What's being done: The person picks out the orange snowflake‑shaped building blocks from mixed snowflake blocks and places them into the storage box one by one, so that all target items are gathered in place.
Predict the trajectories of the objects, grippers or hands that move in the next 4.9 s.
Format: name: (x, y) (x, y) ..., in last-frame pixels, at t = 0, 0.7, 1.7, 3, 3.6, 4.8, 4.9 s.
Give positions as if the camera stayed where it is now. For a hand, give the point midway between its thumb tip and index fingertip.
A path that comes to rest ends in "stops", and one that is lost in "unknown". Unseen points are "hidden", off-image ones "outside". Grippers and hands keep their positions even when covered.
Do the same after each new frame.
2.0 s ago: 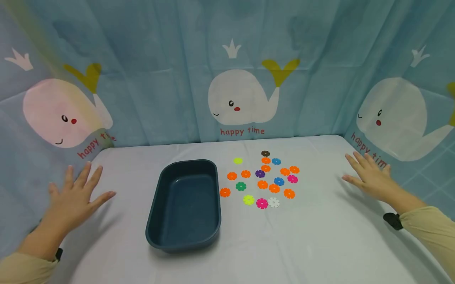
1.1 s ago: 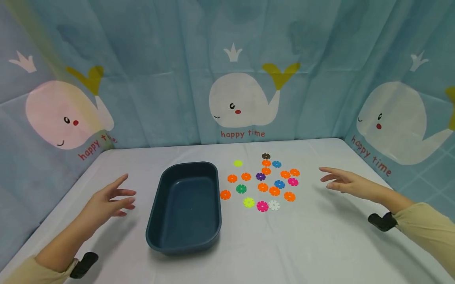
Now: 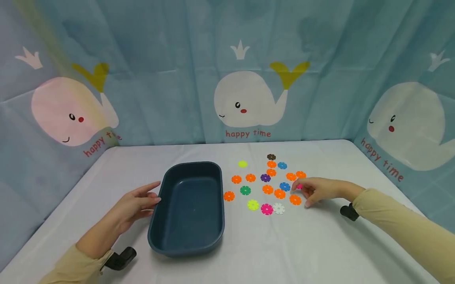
orange snowflake block: (295, 200) (295, 200) (298, 201) (286, 189) (278, 184) (255, 181) (252, 182)
right hand: (295, 201) (292, 203) (295, 204) (282, 192) (275, 185) (250, 182) (248, 182)

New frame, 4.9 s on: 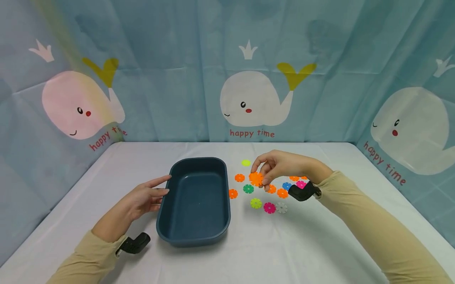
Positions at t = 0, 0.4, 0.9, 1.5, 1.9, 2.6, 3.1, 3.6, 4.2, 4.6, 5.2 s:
orange snowflake block: (257, 180) (245, 182) (228, 187) (206, 202) (196, 211) (185, 216) (177, 220) (178, 230) stops
right hand: (252, 180) (241, 183) (225, 189) (203, 203) (193, 212) (179, 218) (171, 221) (171, 230) (172, 229) (175, 216) (205, 194)

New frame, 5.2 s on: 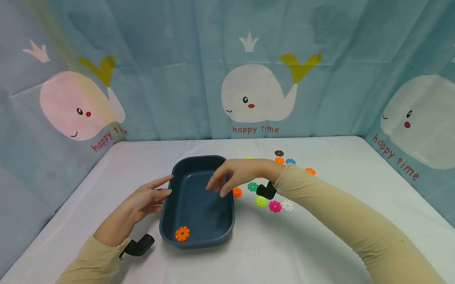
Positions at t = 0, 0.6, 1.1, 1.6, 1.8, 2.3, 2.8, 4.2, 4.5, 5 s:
orange snowflake block: (237, 192) (237, 192) (237, 192) (237, 192) (237, 193) (238, 192) (239, 192) (229, 186) (222, 192) (216, 192)
right hand: (208, 195) (233, 186) (234, 193) (232, 196) (232, 196) (232, 196) (234, 194) (226, 186) (219, 192) (213, 192)

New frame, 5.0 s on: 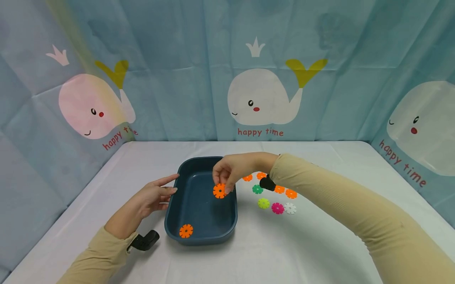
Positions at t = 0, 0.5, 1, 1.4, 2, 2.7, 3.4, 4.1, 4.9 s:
orange snowflake block: (220, 191) (210, 194) (199, 197) (194, 199) (192, 207) (190, 212) stops
right hand: (217, 191) (206, 194) (196, 196) (189, 198) (187, 206) (184, 210) (182, 201) (200, 192) (246, 177)

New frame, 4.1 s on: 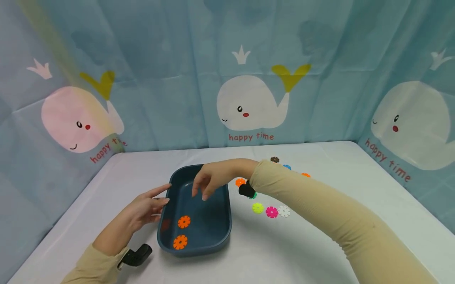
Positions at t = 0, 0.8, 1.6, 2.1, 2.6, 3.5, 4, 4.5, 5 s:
right hand: (192, 200) (239, 182) (280, 168) (294, 170) (305, 171) (305, 178) stops

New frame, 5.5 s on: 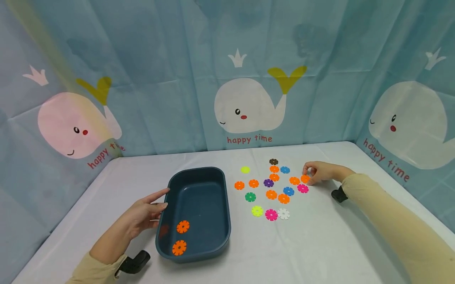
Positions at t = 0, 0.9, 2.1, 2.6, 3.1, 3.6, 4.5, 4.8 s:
orange snowflake block: (305, 179) (304, 179) (288, 166) (273, 161) (261, 160) (248, 158) (228, 161) (220, 167)
right hand: (302, 181) (300, 181) (287, 166) (271, 161) (259, 160) (246, 159) (226, 161) (217, 167)

